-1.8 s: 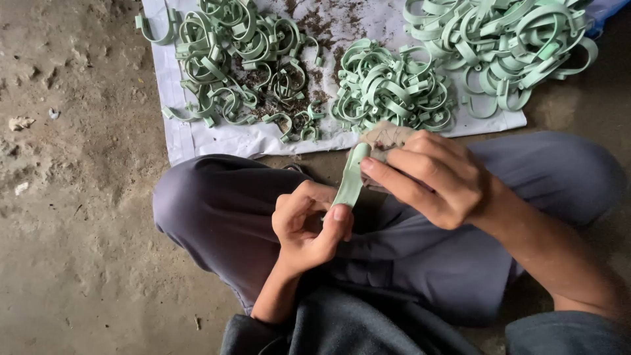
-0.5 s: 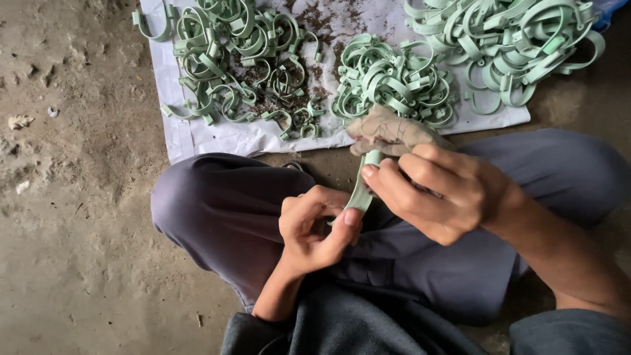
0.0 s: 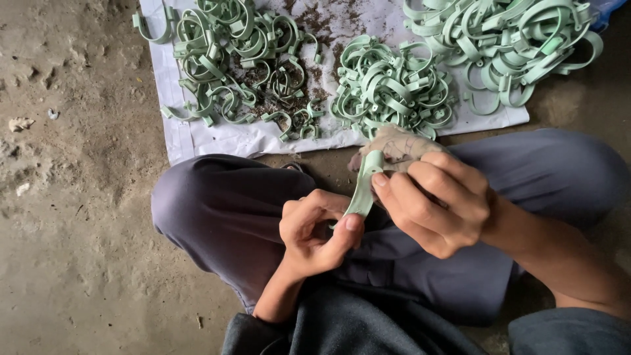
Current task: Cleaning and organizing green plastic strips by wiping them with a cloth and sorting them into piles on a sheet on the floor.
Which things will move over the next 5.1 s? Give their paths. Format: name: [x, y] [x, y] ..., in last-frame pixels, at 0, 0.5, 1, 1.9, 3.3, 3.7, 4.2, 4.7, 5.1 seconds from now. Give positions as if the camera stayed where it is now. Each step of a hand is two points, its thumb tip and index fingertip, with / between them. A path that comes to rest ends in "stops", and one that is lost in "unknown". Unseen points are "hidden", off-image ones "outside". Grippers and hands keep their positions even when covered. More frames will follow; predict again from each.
green curved plastic strip: [364, 185] [356, 167] [366, 168] [344, 157] [374, 173] [381, 172] [350, 156] [359, 144] [366, 141]
dirty beige and pink cloth: [396, 148] [415, 146] [413, 169] [404, 151] [418, 153] [428, 154] [426, 149] [405, 176] [399, 177]
left hand: [356, 214]/[353, 216] [350, 197]/[351, 193] [360, 192]/[364, 186] [355, 196]/[340, 159] [355, 207]/[359, 191] [340, 233]/[354, 172] [358, 204]/[362, 189] [353, 184]/[367, 157] [353, 176]/[368, 166]
right hand: [376, 181]/[378, 179] [414, 125]/[425, 127] [379, 170]/[386, 154] [386, 154]/[388, 113] [403, 140]/[386, 116] [418, 142]/[392, 140] [418, 113]/[448, 85] [365, 173]/[362, 155] [372, 168]/[370, 157]

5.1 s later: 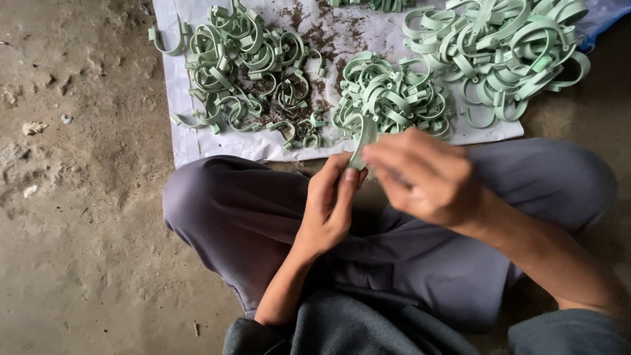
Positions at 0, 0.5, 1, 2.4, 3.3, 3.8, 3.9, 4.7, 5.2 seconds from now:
green curved plastic strip: [365, 140] [367, 152] [371, 156] [365, 122] [357, 135] [365, 126] [362, 123] [348, 137] [347, 142]
dirty beige and pink cloth: [394, 173] [390, 177] [387, 159] [406, 181] [398, 170] [370, 173] [377, 171] [380, 161] [374, 165]
left hand: [352, 172]/[366, 164] [349, 176]/[364, 182] [349, 182]/[366, 186] [383, 198]/[367, 171] [357, 170]/[361, 164] [346, 165]/[354, 175] [340, 163]/[352, 172] [341, 175]/[345, 186] [334, 179]/[340, 191]
right hand: [369, 164]/[367, 153] [388, 156]/[383, 153] [379, 170]/[372, 173] [384, 141]/[371, 151] [367, 167]/[363, 157] [359, 153]/[345, 146] [353, 156]/[338, 150] [370, 113]/[369, 112] [381, 115]/[359, 112]

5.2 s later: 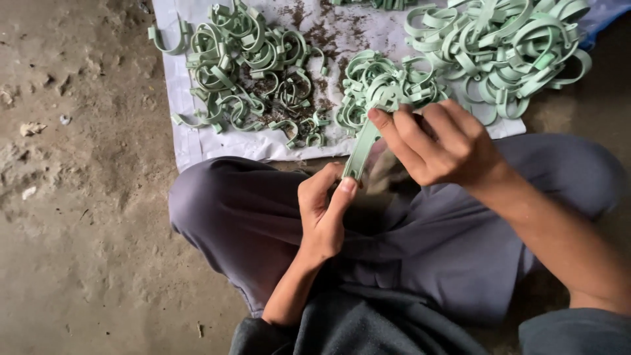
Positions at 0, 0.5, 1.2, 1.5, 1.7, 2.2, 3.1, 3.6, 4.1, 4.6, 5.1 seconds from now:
green curved plastic strip: [365, 140] [371, 144] [370, 148] [371, 157] [373, 160] [332, 179] [371, 163] [378, 161] [385, 155] [372, 159] [371, 167]
dirty beige and pink cloth: [392, 164] [395, 161] [402, 145] [393, 159] [388, 167] [424, 161] [424, 146] [411, 130] [401, 135] [429, 151] [417, 156]
left hand: [352, 177]/[357, 190] [351, 172]/[359, 192] [369, 174]/[367, 172] [372, 176]/[367, 178] [367, 176]/[363, 183] [315, 170]/[323, 169] [377, 172]/[373, 163] [376, 174]/[370, 158] [378, 173]/[375, 161] [371, 179]/[374, 170] [372, 184]/[376, 171]
right hand: [400, 113]/[377, 110] [408, 113]/[384, 112] [384, 161]/[377, 153] [388, 170]/[384, 169] [380, 148]/[388, 156] [398, 166]/[372, 151] [402, 157]/[408, 138] [389, 146]/[391, 140] [415, 133]/[406, 134] [405, 167]/[407, 138] [406, 158]/[407, 147]

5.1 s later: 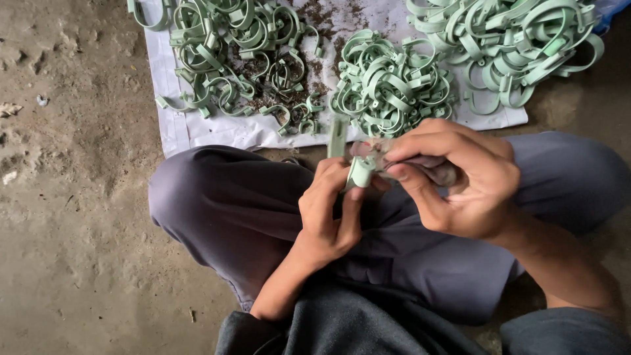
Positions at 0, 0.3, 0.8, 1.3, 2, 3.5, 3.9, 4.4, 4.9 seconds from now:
green curved plastic strip: [355, 170] [353, 167] [349, 170] [347, 128] [357, 130] outside [488, 45] [483, 86] [431, 88]
dirty beige and pink cloth: [404, 163] [384, 142] [384, 145] [374, 159] [400, 162] [402, 125] [362, 147] [359, 143] [369, 172]
left hand: [355, 189]/[360, 174] [352, 186]/[360, 181] [338, 187]/[368, 161] [350, 147]/[354, 148] [357, 163]/[367, 166] [425, 136]/[393, 161] [383, 168]/[379, 153] [394, 174]/[382, 163] [386, 203]/[388, 180]
right hand: [392, 164]/[393, 152] [385, 177]/[378, 161] [383, 157]/[381, 142] [360, 134]/[355, 126] [415, 83]/[407, 80] [518, 56]/[545, 43] [495, 96]/[562, 85] [508, 91]/[578, 87] unknown

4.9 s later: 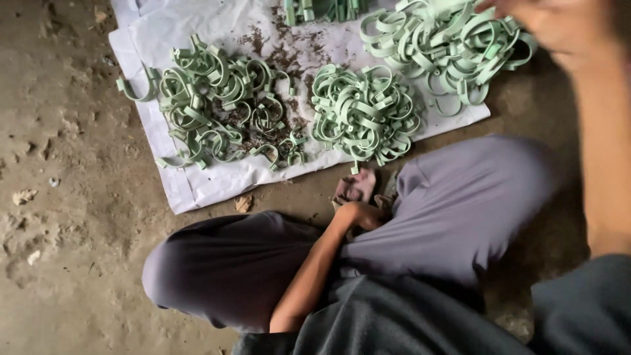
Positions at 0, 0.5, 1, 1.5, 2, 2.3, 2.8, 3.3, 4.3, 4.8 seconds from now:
green curved plastic strip: [386, 122] [379, 113] [361, 113] [325, 113] [341, 47] [341, 44] [346, 66] [361, 61] [356, 127] [322, 134]
dirty beige and pink cloth: [357, 189] [355, 196] [348, 199] [378, 189] [329, 198] [331, 194] [334, 192] [333, 191] [327, 191] [327, 192]
left hand: [378, 215]/[376, 193] [375, 224]/[367, 186] [371, 200]/[362, 186] [397, 228]/[385, 204] [354, 224]/[360, 203] [348, 219]/[354, 208] [351, 210]/[352, 193] [351, 206]/[353, 188] [339, 199]/[342, 190] [339, 201]/[337, 179]

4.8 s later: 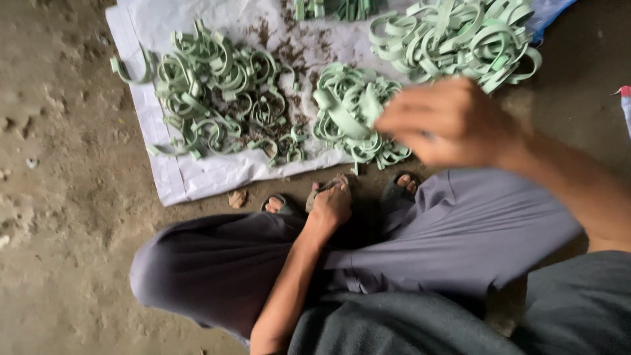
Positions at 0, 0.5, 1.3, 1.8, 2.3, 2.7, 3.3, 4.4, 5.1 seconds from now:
green curved plastic strip: [347, 118] [374, 92] [370, 89] hidden hidden hidden hidden hidden hidden
dirty beige and pink cloth: [329, 189] [331, 187] [320, 198] [359, 158] [389, 200] [380, 173] [391, 185] [367, 194] [356, 155]
green curved plastic strip: hidden hidden hidden hidden hidden hidden [193, 26] [295, 163] [324, 122]
left hand: [341, 199]/[340, 177] [350, 200]/[348, 181] [364, 186]/[356, 171] [363, 182]/[358, 165] [324, 212]/[339, 196] [234, 97]/[214, 82] [206, 36]/[200, 40] [272, 204]/[284, 186] [353, 171]/[340, 154]
right hand: [397, 114]/[381, 127] [387, 98]/[381, 101] [381, 92]/[375, 79] [352, 121]/[374, 141] [421, 185]/[415, 167] [381, 174]/[405, 181] [398, 200]/[411, 166] [359, 187]/[349, 143] [362, 147]/[359, 157]

